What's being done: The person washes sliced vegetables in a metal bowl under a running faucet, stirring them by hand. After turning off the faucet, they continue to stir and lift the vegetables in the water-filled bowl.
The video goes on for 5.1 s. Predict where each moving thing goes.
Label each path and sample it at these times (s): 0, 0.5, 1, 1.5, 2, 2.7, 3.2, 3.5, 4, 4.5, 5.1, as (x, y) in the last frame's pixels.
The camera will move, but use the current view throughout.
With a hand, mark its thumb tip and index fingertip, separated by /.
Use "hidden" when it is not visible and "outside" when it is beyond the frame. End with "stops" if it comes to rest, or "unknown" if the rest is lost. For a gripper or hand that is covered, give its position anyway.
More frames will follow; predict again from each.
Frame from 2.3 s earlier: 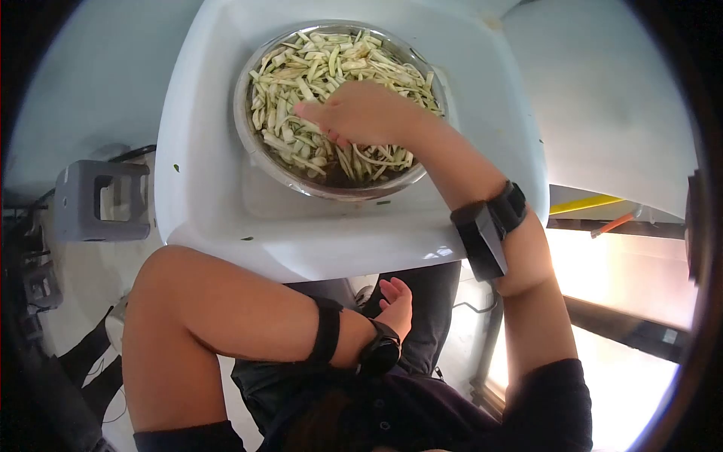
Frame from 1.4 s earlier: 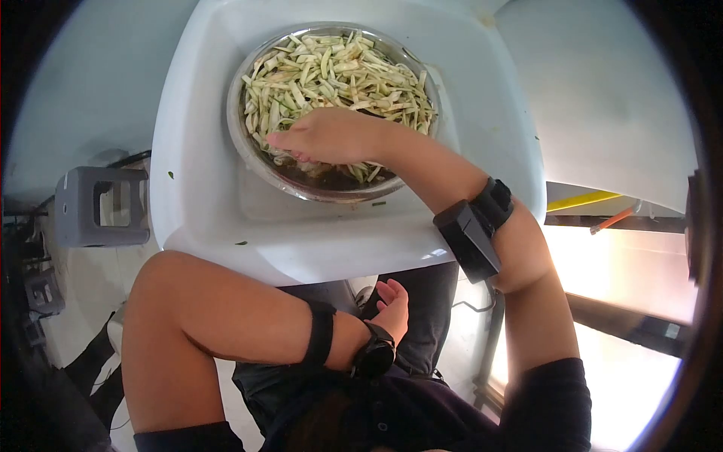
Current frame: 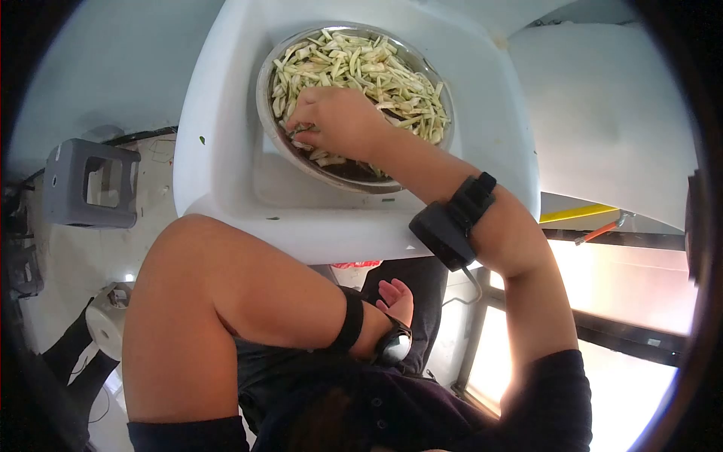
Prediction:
small dark green vegetable scrap: (300, 129) (308, 119) (303, 131) hidden hidden hidden hidden hidden hidden (467, 111) hidden
right hand: (301, 136)/(299, 128) (302, 128)/(299, 123) (302, 139)/(298, 134) (313, 94)/(314, 90) (367, 84)/(369, 76) (487, 101)/(490, 101) (486, 100)/(479, 93) (478, 115)/(471, 115) (481, 118)/(477, 122) (481, 103)/(476, 108) (392, 74)/(404, 75)

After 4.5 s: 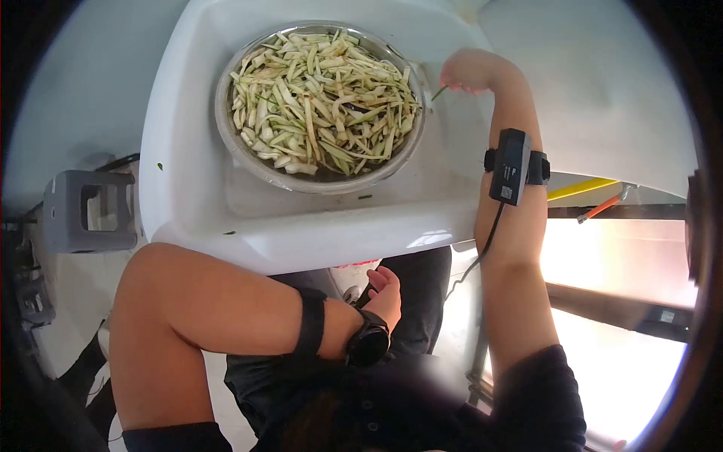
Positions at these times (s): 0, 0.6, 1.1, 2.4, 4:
right hand: (452, 82)/(447, 88) (349, 66)/(366, 65) (377, 42)/(388, 58) (410, 60)/(406, 64) (360, 146)/(365, 146)

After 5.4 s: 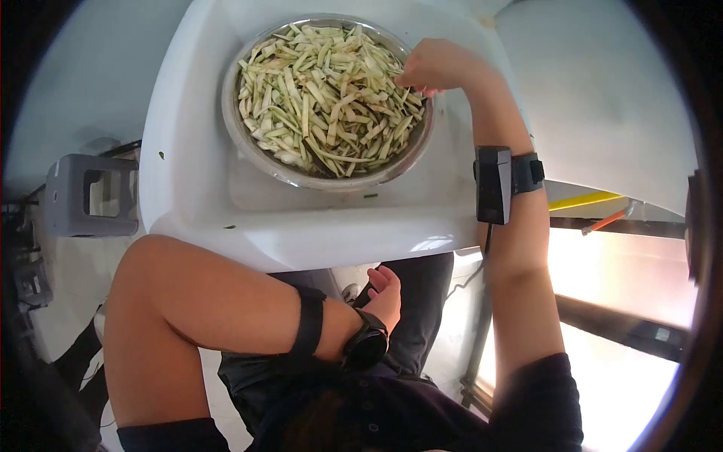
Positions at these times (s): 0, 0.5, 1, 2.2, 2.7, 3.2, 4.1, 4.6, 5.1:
right hand: (404, 76)/(421, 79) (289, 159)/(295, 177) (305, 139)/(309, 152) (356, 27)/(368, 40) (324, 112)/(351, 70) (375, 69)/(385, 73) (365, 66)/(368, 42) (317, 94)/(325, 118) (324, 80)/(324, 97)

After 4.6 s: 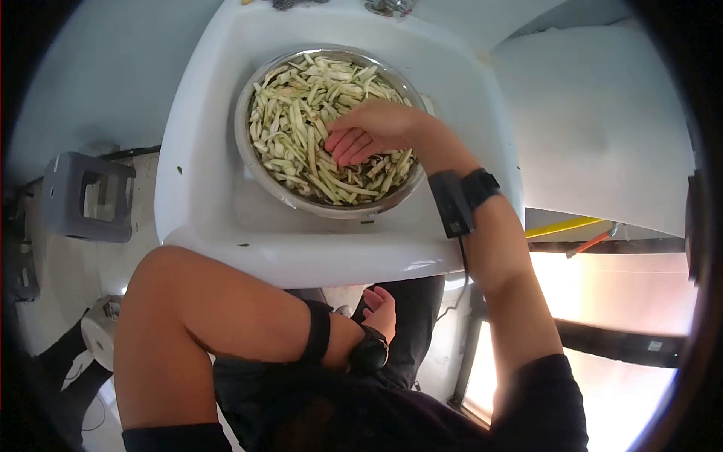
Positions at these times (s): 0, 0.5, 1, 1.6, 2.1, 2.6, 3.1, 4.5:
pale green sliced vegetable strips: (330, 129) (332, 126) (329, 127) (325, 122) (326, 127) (310, 131) (314, 130) (312, 144)
right hand: (329, 126)/(334, 148) (334, 112)/(332, 127) (322, 161)/(330, 175) (327, 160)/(340, 172) (305, 149)/(302, 154) (290, 86)/(290, 97) (280, 103)/(281, 107) (274, 104)/(263, 104)

